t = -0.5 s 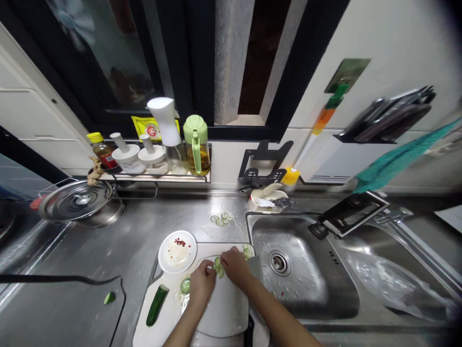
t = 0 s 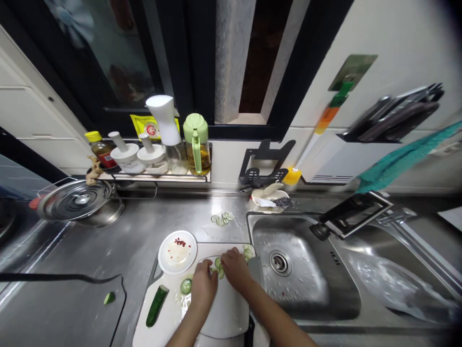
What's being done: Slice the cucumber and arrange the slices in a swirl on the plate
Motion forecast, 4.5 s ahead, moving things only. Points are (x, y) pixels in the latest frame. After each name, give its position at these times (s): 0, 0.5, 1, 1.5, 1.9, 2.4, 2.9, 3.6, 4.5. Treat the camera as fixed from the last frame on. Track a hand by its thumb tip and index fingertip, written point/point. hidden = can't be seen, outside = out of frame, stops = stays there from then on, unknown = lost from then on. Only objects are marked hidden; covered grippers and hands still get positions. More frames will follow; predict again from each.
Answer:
thin cucumber slice: hidden hidden hidden hidden (185, 288) (219, 299) (227, 298) (238, 292) (240, 291)
left hand: (211, 271)/(213, 264) (211, 270)/(216, 274) (180, 286)/(182, 276) (180, 287)/(185, 287) (183, 290)/(185, 294) (220, 297)/(217, 296) (226, 292)/(224, 290) (229, 294)/(234, 296) (231, 294)/(236, 298)
right hand: (225, 261)/(223, 264) (225, 262)/(224, 267) (232, 283)/(230, 289) (231, 296)/(228, 301) (227, 298)/(224, 304) (223, 293)/(221, 297) (231, 298)/(228, 300) (245, 285)/(242, 287) (252, 304)/(243, 292)

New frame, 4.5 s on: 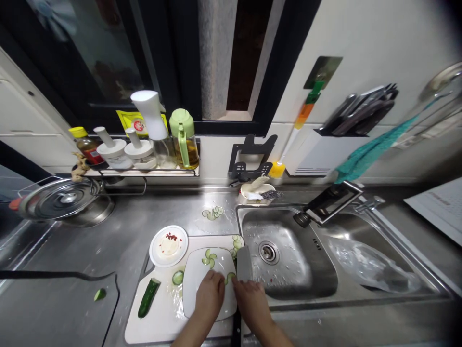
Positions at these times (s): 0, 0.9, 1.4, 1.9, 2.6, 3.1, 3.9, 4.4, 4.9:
thin cucumber slice: hidden hidden hidden (177, 277) (219, 291) (223, 288) (228, 279) stops
left hand: (220, 280)/(226, 283) (207, 279)/(213, 274) (173, 279)/(175, 271) (172, 279)/(175, 282) (216, 283)/(213, 292) (225, 283)/(221, 280) (220, 274)/(225, 277) stops
right hand: (241, 288)/(232, 278) (238, 290)/(230, 278) (229, 293)/(222, 282) (224, 298)/(218, 291) (224, 286)/(222, 291) (229, 290)/(226, 295) (237, 282)/(233, 283) (236, 279)/(233, 281) (234, 280)/(230, 282)

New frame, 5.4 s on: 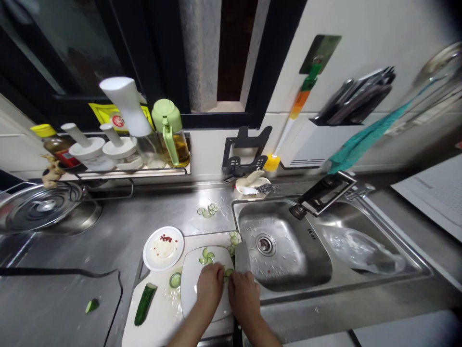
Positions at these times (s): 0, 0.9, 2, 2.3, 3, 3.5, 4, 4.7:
thin cucumber slice: hidden hidden (196, 296) (198, 297) (205, 305) (205, 306) (203, 311) (206, 307)
left hand: (221, 268)/(224, 274) (169, 283)/(173, 274) (191, 292)/(194, 290) (196, 281)/(197, 290) (202, 293)/(205, 294) (201, 297)/(205, 296) (201, 295)/(203, 301) (190, 290)/(196, 293)
right hand: (233, 278)/(230, 282) (226, 301)/(223, 306) (203, 289)/(199, 289) (206, 288)/(204, 294) (215, 300)/(212, 305) (216, 308)/(213, 300) (213, 322)/(203, 320) (215, 324)/(206, 313)

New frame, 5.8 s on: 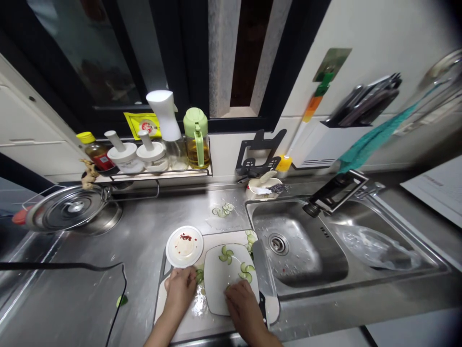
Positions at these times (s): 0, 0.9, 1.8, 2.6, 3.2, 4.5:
thin cucumber slice: (197, 276) (224, 286) (230, 297) (229, 298) (230, 298) (228, 302)
right hand: (230, 297)/(224, 298) (231, 281)/(228, 283) (235, 288)/(233, 294) (233, 287)/(234, 291) (234, 289)/(235, 293) (239, 296)/(235, 301)

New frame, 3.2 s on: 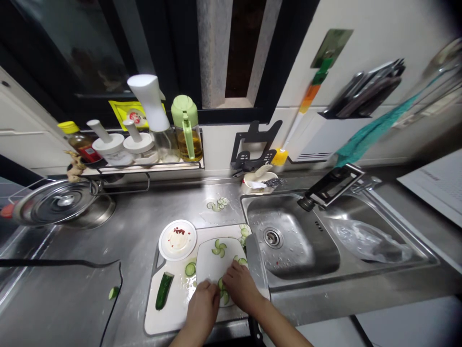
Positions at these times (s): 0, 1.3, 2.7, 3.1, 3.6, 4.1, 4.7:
thin cucumber slice: hidden hidden (191, 266) (194, 267) (202, 268) stops
left hand: (215, 291)/(219, 298) (185, 271)/(189, 272) (186, 271)/(187, 274) (195, 258)/(195, 267) (203, 263)/(202, 259) (199, 271)/(201, 272) (198, 271)/(201, 272)
right hand: (226, 281)/(227, 285) (230, 288)/(227, 292) (202, 272)/(193, 264) (202, 264)/(200, 266) (211, 266)/(209, 268) (211, 263)/(211, 266) (215, 270)/(213, 272)

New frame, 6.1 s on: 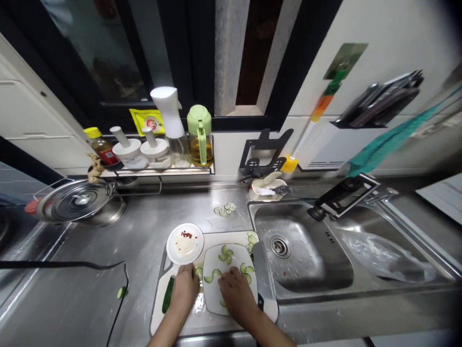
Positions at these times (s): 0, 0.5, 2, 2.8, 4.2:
thin cucumber slice: hidden (197, 273) (212, 277) stops
left hand: (193, 275)/(196, 273) (192, 276)/(195, 280) (207, 275)/(209, 276) (206, 271)/(211, 272) (180, 235)/(182, 236)
right hand: (223, 288)/(220, 286) (214, 282)/(208, 280) (221, 282)/(217, 284) (220, 279)/(215, 283) (222, 284)/(218, 286)

